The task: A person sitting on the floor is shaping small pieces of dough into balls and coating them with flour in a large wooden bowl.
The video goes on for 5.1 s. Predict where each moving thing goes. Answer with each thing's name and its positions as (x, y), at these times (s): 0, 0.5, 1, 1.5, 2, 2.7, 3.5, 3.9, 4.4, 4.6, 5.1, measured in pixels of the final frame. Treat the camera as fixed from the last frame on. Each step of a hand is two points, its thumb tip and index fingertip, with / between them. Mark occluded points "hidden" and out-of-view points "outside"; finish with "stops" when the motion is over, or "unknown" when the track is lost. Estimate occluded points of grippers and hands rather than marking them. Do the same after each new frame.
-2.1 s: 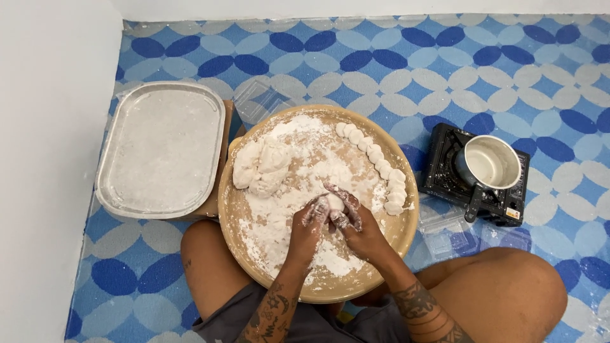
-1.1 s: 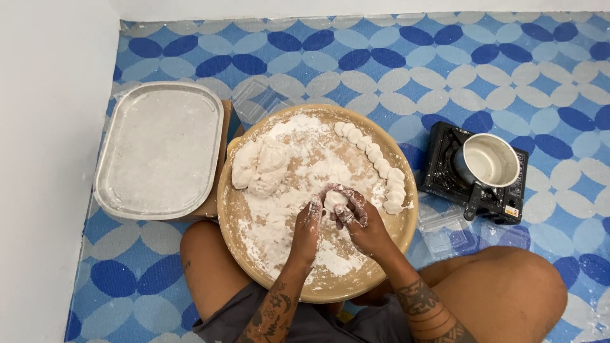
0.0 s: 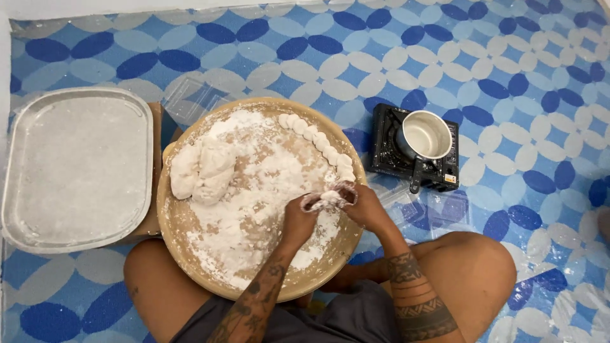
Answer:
small white dough ball: (331, 198) (344, 201) (344, 205) stops
small white dough ball: hidden hidden hidden hidden hidden hidden hidden hidden (256, 203) (272, 205) (296, 194)
left hand: (324, 208)/(322, 198) (334, 228)/(334, 210) (296, 226)/(292, 200) (222, 212)/(198, 195) (224, 214)/(201, 193) (197, 210)/(196, 192) (223, 201)/(205, 184) (204, 199)/(199, 184) (255, 219)/(249, 198) (269, 223)/(268, 197) (221, 200)/(207, 189)
right hand: (338, 205)/(338, 194) (359, 200)/(355, 196) (336, 208)/(340, 202) (281, 225)/(278, 217) (262, 223)/(260, 216) (265, 225)/(263, 218) (251, 220)/(248, 213) (254, 222)/(251, 216) (278, 205)/(273, 195) (280, 214)/(276, 202) (292, 188)/(286, 188)

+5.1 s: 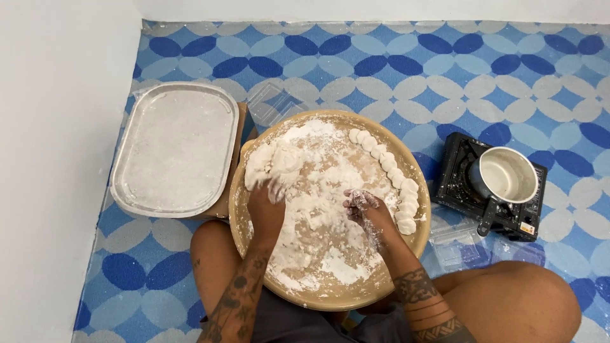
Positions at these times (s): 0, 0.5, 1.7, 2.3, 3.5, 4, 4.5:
small white dough ball: (357, 201) (348, 208) (340, 207) (338, 206) (345, 203) (344, 211) (346, 211)
left hand: (285, 192)/(276, 179) (275, 187)/(271, 172) (339, 227)/(336, 212) (332, 224)/(330, 208) (281, 201)/(271, 189) (347, 226)/(340, 206) (350, 225)/(343, 206)
right hand: (356, 194)/(349, 194) (344, 205)/(342, 203) (348, 211)/(346, 203) (343, 211)/(340, 198) (349, 206)/(346, 195) (350, 216)/(347, 201) (350, 207)/(343, 206)

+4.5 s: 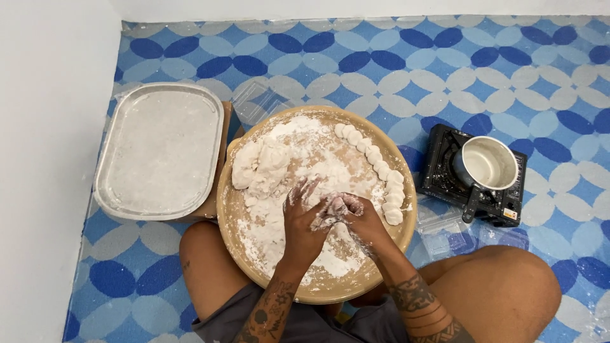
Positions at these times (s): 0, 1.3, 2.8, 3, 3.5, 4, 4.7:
left hand: (340, 219)/(332, 200) (338, 218)/(322, 198) (337, 221)/(322, 196) (336, 224)/(328, 205) (331, 229)/(328, 207) (336, 225)/(330, 207) (335, 218)/(327, 203)
right hand: (339, 201)/(332, 201) (346, 209)/(341, 197) (355, 204)/(349, 199) (347, 218)/(343, 202) (346, 215)/(344, 206) (339, 214)/(336, 199) (341, 212)/(337, 201)

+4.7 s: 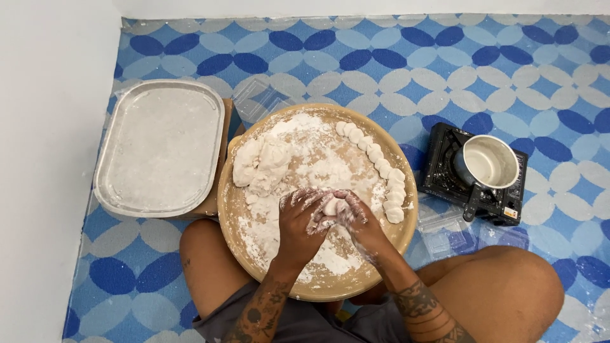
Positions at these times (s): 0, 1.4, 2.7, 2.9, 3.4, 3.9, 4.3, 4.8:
left hand: (335, 218)/(328, 203) (322, 216)/(331, 213) (317, 226)/(319, 218) (317, 227)/(312, 213) (318, 212)/(332, 226) (308, 205)/(332, 203) (320, 204)/(337, 211) (323, 218)/(330, 220)
right hand: (341, 212)/(337, 200) (341, 211)/(328, 207) (342, 213)/(332, 215) (340, 221)/(328, 209) (344, 212)/(333, 195) (341, 210)/(326, 189) (345, 213)/(332, 201) (336, 219)/(329, 223)

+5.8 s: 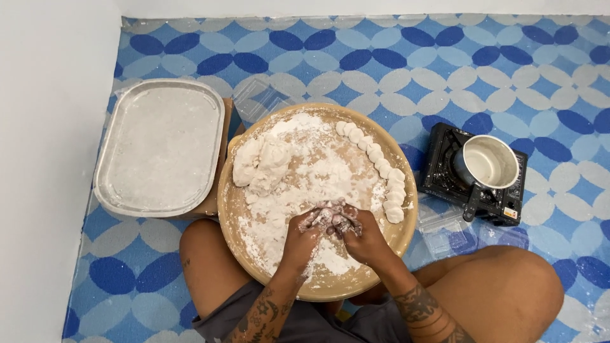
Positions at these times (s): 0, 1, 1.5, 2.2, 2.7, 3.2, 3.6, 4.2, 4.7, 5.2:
small white dough ball: (331, 216) (329, 213) (331, 209) (327, 207) (329, 207) (325, 204) (328, 206) (325, 214) (332, 213) (341, 208)
left hand: (324, 225)/(326, 214) (316, 221)/(326, 227) (313, 221)/(317, 215) (308, 222)/(306, 210) (309, 219)/(317, 227) (314, 219)/(324, 209) (319, 211)/(330, 207) (315, 222)/(321, 217) (329, 216)/(335, 209) (327, 218)/(325, 215)
right hand: (341, 222)/(336, 226) (335, 215)/(324, 210) (345, 212)/(337, 205) (337, 216)/(333, 190) (336, 216)/(331, 193) (336, 214)/(335, 195) (340, 213)/(334, 193) (337, 219)/(327, 225) (330, 224)/(328, 190) (338, 216)/(340, 205)

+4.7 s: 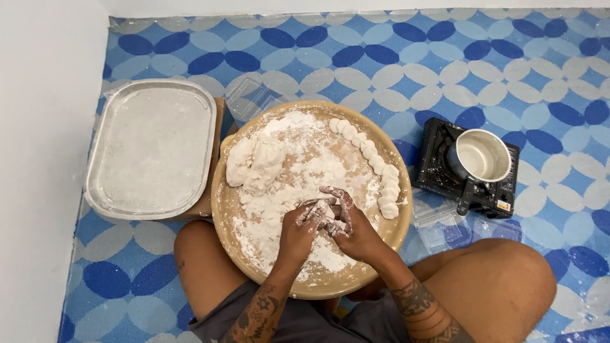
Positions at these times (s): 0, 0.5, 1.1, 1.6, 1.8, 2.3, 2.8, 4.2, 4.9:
small white dough ball: (326, 210) (335, 205) (388, 211) (390, 219) stops
left hand: (323, 213)/(330, 206) (322, 216)/(320, 212) (370, 239)/(375, 219) (316, 228)/(317, 206) (257, 218)/(240, 199) (258, 190)/(251, 178) (263, 195)/(257, 179) (272, 209)/(254, 185) (253, 197)/(249, 182)
right hand: (325, 221)/(322, 188) (332, 213)/(334, 202) (395, 219)/(396, 214) (372, 214)/(371, 203) (342, 222)/(338, 209) (317, 218)/(315, 210) (311, 220)/(308, 214) (324, 204)/(320, 198) (327, 203)/(321, 200)

